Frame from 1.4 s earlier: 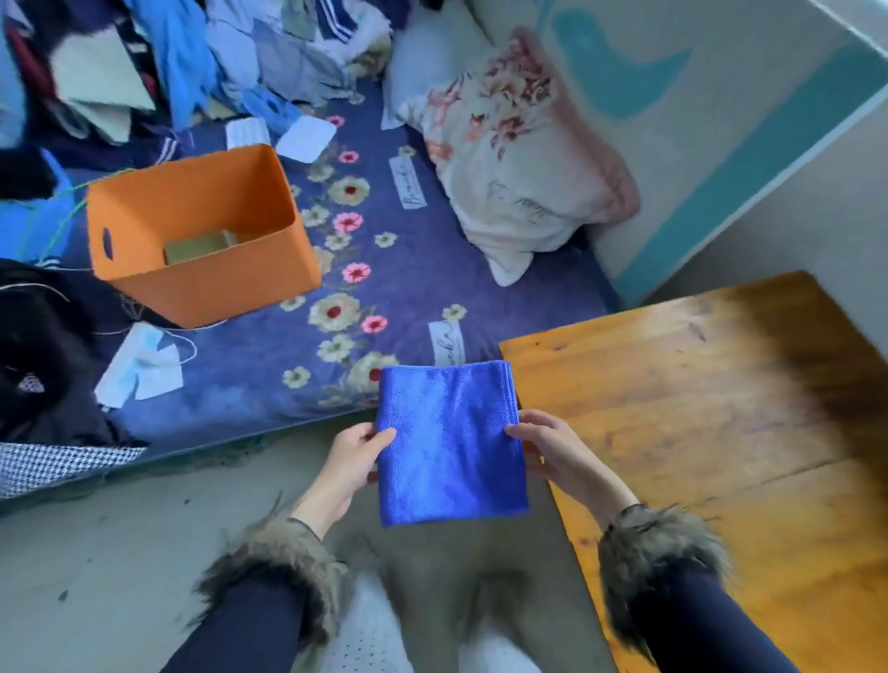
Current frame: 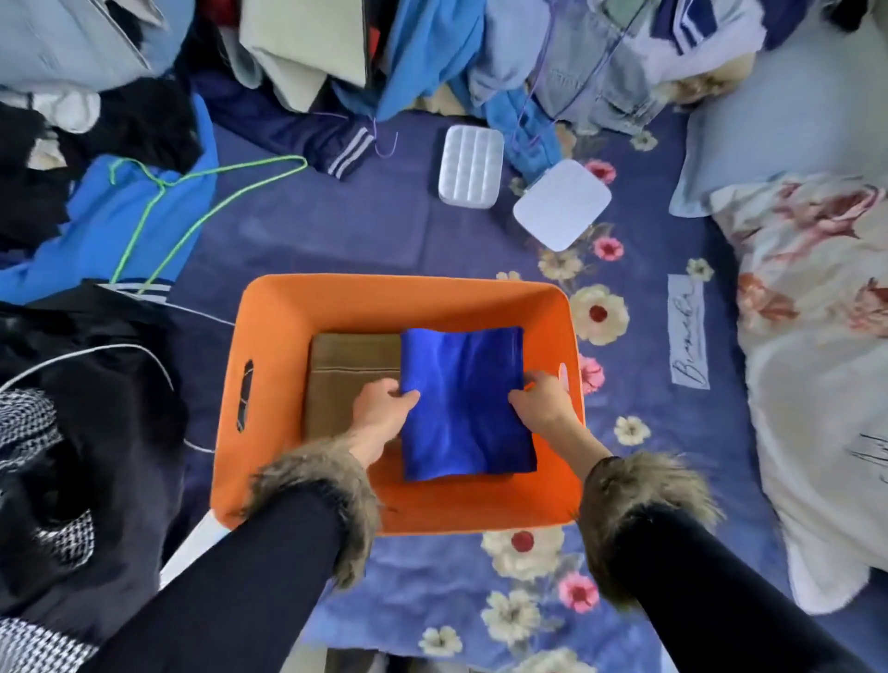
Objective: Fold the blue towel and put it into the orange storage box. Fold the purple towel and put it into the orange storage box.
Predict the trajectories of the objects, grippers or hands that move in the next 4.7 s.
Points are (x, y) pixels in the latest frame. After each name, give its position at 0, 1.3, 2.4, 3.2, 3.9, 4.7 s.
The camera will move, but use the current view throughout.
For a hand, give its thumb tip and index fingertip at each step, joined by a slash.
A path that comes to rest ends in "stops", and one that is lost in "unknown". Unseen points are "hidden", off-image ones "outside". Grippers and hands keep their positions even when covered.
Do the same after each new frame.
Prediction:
folded blue towel: (465, 402) (366, 562) hidden hidden hidden hidden
left hand: (415, 391)/(410, 400) outside outside outside unknown
right hand: (513, 394)/(514, 382) outside unknown

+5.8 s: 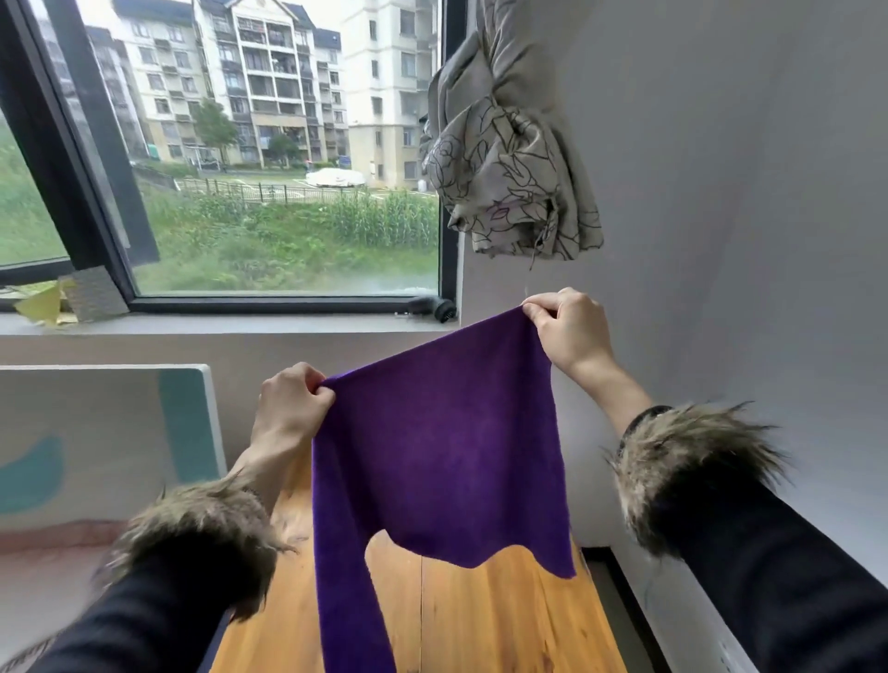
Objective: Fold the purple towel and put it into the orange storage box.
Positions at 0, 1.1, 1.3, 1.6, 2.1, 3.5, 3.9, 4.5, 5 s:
purple towel: (437, 451) (447, 536) (447, 549) (441, 549) (444, 554) (422, 532) (415, 523) (413, 528) (401, 525)
left hand: (318, 387)/(322, 384) (429, 614)/(437, 618) (439, 630)/(448, 636) (367, 568)/(369, 546) (400, 572)/(401, 529) (320, 536)/(306, 546) (312, 497)/(309, 502) (286, 509)/(270, 520) (265, 514)/(264, 518)
right hand: (529, 301)/(519, 301) (544, 606)/(543, 621) (521, 612)/(528, 630) (452, 582)/(455, 557) (481, 567)/(494, 537) (399, 559)/(409, 535) stops

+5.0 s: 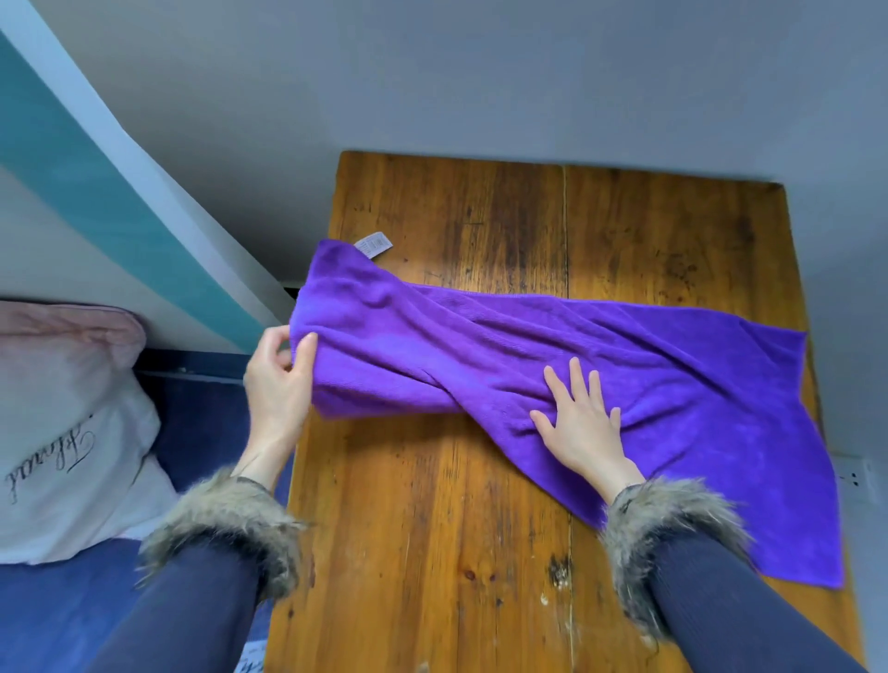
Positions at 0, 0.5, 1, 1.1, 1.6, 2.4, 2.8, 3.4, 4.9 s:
purple towel: (576, 395) (542, 412) (546, 411) (547, 414) (545, 419) (560, 428) (599, 433) (592, 425) (555, 408)
left hand: (312, 334)/(311, 340) (262, 426)/(245, 416) (403, 542)/(418, 502) (394, 547)/(414, 519) (442, 572)/(461, 523) (654, 548)/(662, 472) (690, 495)/(686, 432) (710, 475)/(691, 417) (464, 336)/(460, 292)
right hand: (535, 407)/(549, 365) (529, 418)/(547, 368) (499, 537)/(499, 502) (506, 546)/(511, 507) (515, 599)/(518, 541) (719, 537)/(745, 473) (810, 422)/(806, 393) (789, 361)/(803, 325) (560, 321)/(578, 293)

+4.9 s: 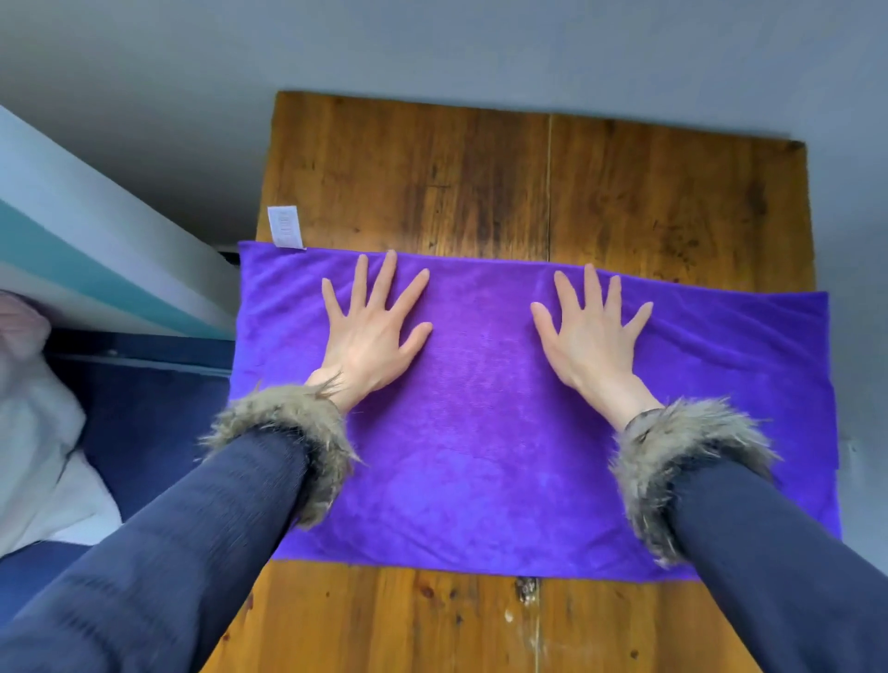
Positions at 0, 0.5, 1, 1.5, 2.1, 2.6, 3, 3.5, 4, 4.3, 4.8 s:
purple towel: (527, 409) (500, 405) (497, 406) (483, 413) (602, 442) (684, 429) (712, 435) (684, 422) (677, 420) (682, 412) (676, 424)
left hand: (425, 322)/(422, 269) (345, 339)/(343, 298) (201, 398)/(217, 383) (211, 408)/(220, 403) (399, 381)/(402, 382) (849, 448)/(882, 454) (665, 474)/(656, 459) (768, 567)/(766, 562) (705, 539)/(733, 513) (721, 504)/(749, 489) (712, 432)/(734, 403)
right hand: (537, 306)/(561, 272) (412, 359)/(423, 316) (370, 396)/(376, 348) (335, 425)/(333, 358) (471, 406)/(459, 382) (809, 515)/(790, 504) (802, 542)/(778, 526) (868, 529)/(831, 536) (821, 542)/(817, 548) (810, 545)/(805, 551) (831, 550)/(822, 555)

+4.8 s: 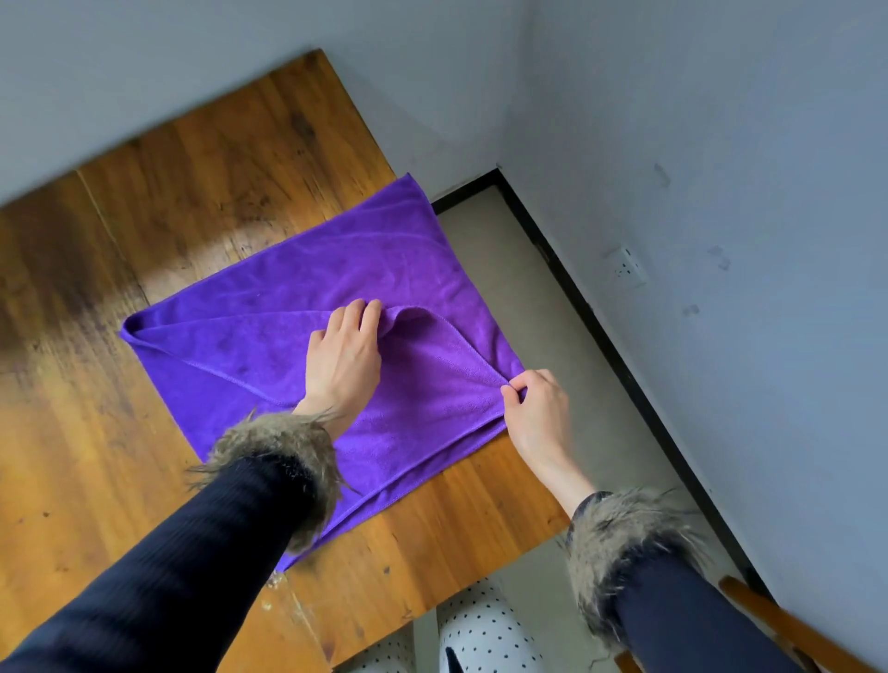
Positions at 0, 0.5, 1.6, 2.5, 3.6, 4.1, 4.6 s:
purple towel: (340, 361) (332, 430) (342, 433) (335, 430) (335, 428) (312, 437) (85, 401)
left hand: (362, 352)/(371, 315) (319, 426)/(317, 419) (246, 388)/(248, 358) (218, 285)/(220, 291) (234, 289)/(235, 284) (132, 306)/(136, 301) outside
right hand: (510, 386)/(509, 393) (444, 328)/(440, 319) (415, 342)/(421, 336) (417, 353)/(420, 341) (455, 329)/(460, 332) (448, 314)/(448, 316) (251, 235)/(232, 236)

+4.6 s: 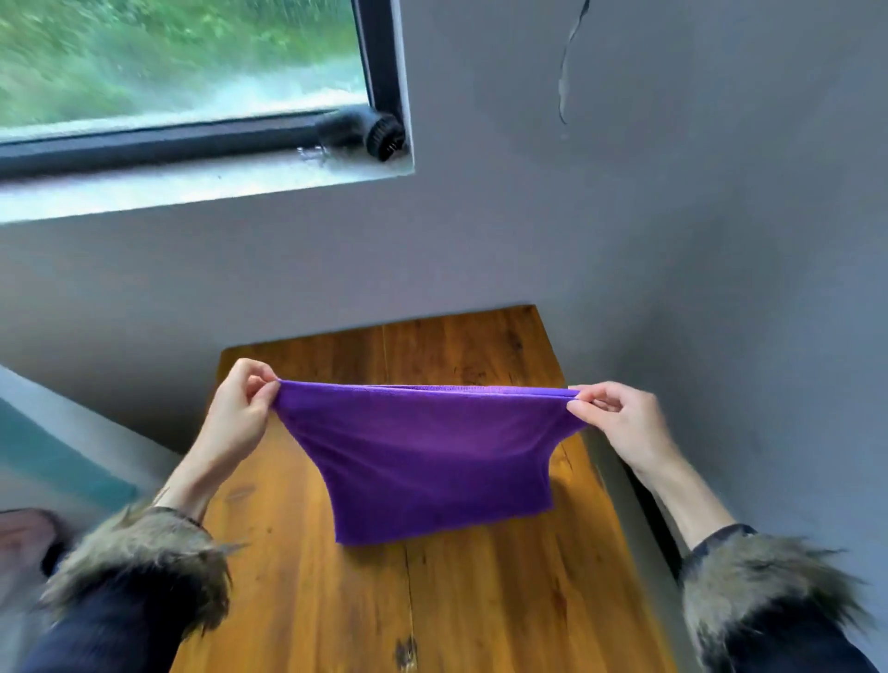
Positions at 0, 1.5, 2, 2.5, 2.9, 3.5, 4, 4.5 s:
purple towel: (433, 455) (349, 543) (340, 549) (346, 538) (367, 511) (366, 492) (348, 422) (362, 453)
left hand: (274, 379)/(278, 383) (122, 496)/(153, 494) (134, 481)/(164, 480) (134, 500)/(161, 502) (158, 497)/(172, 501) (160, 474)/(185, 466) (141, 384)/(165, 376) (194, 524)/(222, 512)
right hand: (569, 406)/(572, 406) (499, 480)/(503, 484) (488, 501)/(495, 505) (499, 456)/(509, 469) (514, 396)/(524, 405) (513, 373)/(513, 389) (491, 277)/(497, 286) (519, 423)/(517, 434)

